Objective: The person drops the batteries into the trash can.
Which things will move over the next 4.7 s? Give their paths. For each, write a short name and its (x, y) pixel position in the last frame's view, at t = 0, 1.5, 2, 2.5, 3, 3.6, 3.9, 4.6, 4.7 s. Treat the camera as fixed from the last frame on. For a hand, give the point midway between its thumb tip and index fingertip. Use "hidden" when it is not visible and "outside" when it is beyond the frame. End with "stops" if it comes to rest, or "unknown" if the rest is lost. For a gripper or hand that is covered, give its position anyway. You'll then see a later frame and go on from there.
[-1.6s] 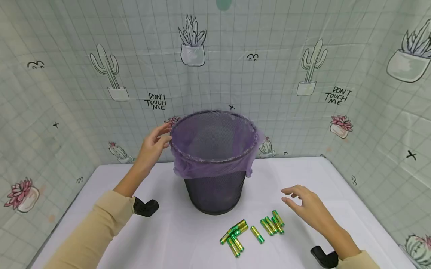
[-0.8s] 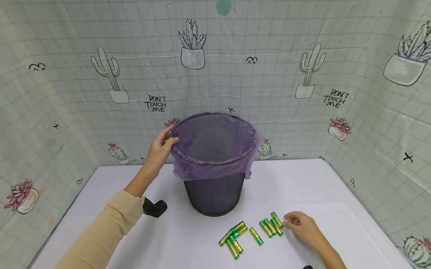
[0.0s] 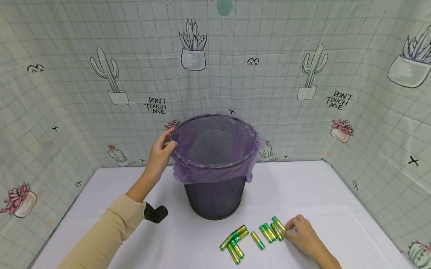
green and gold battery: (279, 224) (283, 179) (276, 158) (259, 146) (244, 156) hidden hidden hidden hidden
right hand: (284, 230) (293, 179) (287, 158) (269, 143) (248, 153) (246, 153) (256, 150) (280, 188) (280, 192)

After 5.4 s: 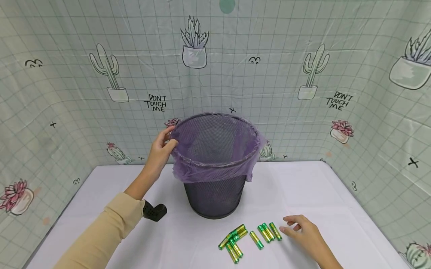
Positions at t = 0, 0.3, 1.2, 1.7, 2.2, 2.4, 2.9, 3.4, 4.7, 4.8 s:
green and gold battery: (275, 231) (275, 231) (275, 231) (275, 231) (276, 221) (277, 210) (274, 183) (265, 156) hidden hidden
right hand: (282, 222) (283, 232) (281, 235) (280, 237) (282, 225) (282, 216) (281, 188) (275, 163) (249, 153) (248, 153)

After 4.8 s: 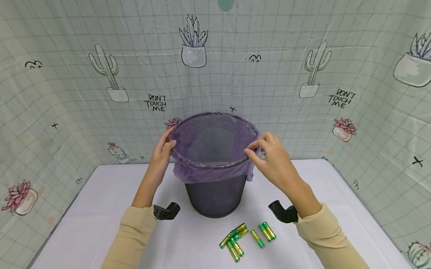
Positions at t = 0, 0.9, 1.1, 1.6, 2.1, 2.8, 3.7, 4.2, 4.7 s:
green and gold battery: (269, 230) (269, 230) (269, 230) (269, 230) (269, 230) (268, 230) (269, 229) (269, 221) (269, 211)
right hand: (249, 152) (274, 182) (277, 194) (282, 214) (277, 230) (275, 234) (275, 234) (275, 226) (276, 215)

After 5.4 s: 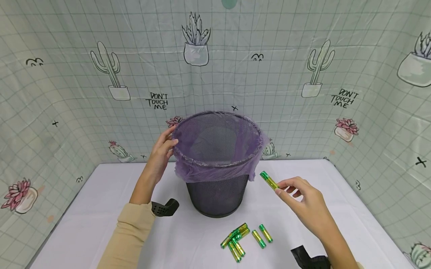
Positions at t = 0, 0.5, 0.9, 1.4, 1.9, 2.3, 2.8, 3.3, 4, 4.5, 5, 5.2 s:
green and gold battery: (269, 181) (257, 158) (243, 152) hidden hidden hidden hidden hidden hidden hidden hidden hidden
green and gold battery: (266, 233) (266, 233) (266, 233) (266, 233) (266, 233) (266, 233) (266, 233) (266, 233) (264, 232) (265, 232) (266, 221) (268, 203)
right hand: (277, 187) (265, 165) (255, 155) (255, 152) (270, 161) (274, 182) (277, 225) (273, 235) (270, 237) (270, 236) (273, 222) (276, 206)

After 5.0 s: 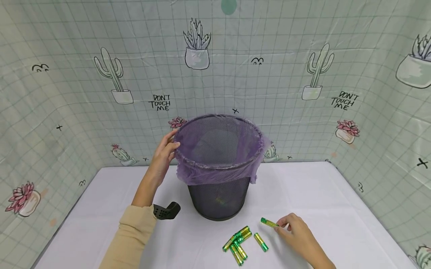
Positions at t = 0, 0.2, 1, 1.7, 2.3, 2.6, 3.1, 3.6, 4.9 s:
green and gold battery: (269, 223) (270, 205) (255, 153) (249, 156) hidden hidden hidden hidden hidden
right hand: (276, 225) (279, 209) (267, 157) (253, 153) (260, 152) (266, 158) (272, 192) (271, 226) (266, 248)

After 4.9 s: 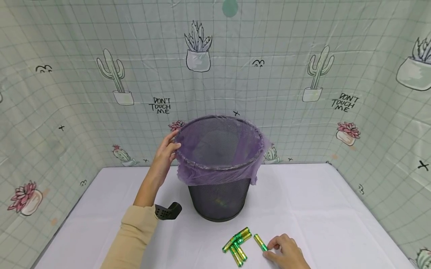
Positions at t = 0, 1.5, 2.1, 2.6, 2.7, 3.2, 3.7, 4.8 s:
green and gold battery: (261, 243) (268, 198) (260, 163) (243, 153) (245, 156) hidden hidden hidden
right hand: (266, 249) (275, 203) (271, 169) (255, 158) (254, 157) (254, 157) (261, 172) (255, 223)

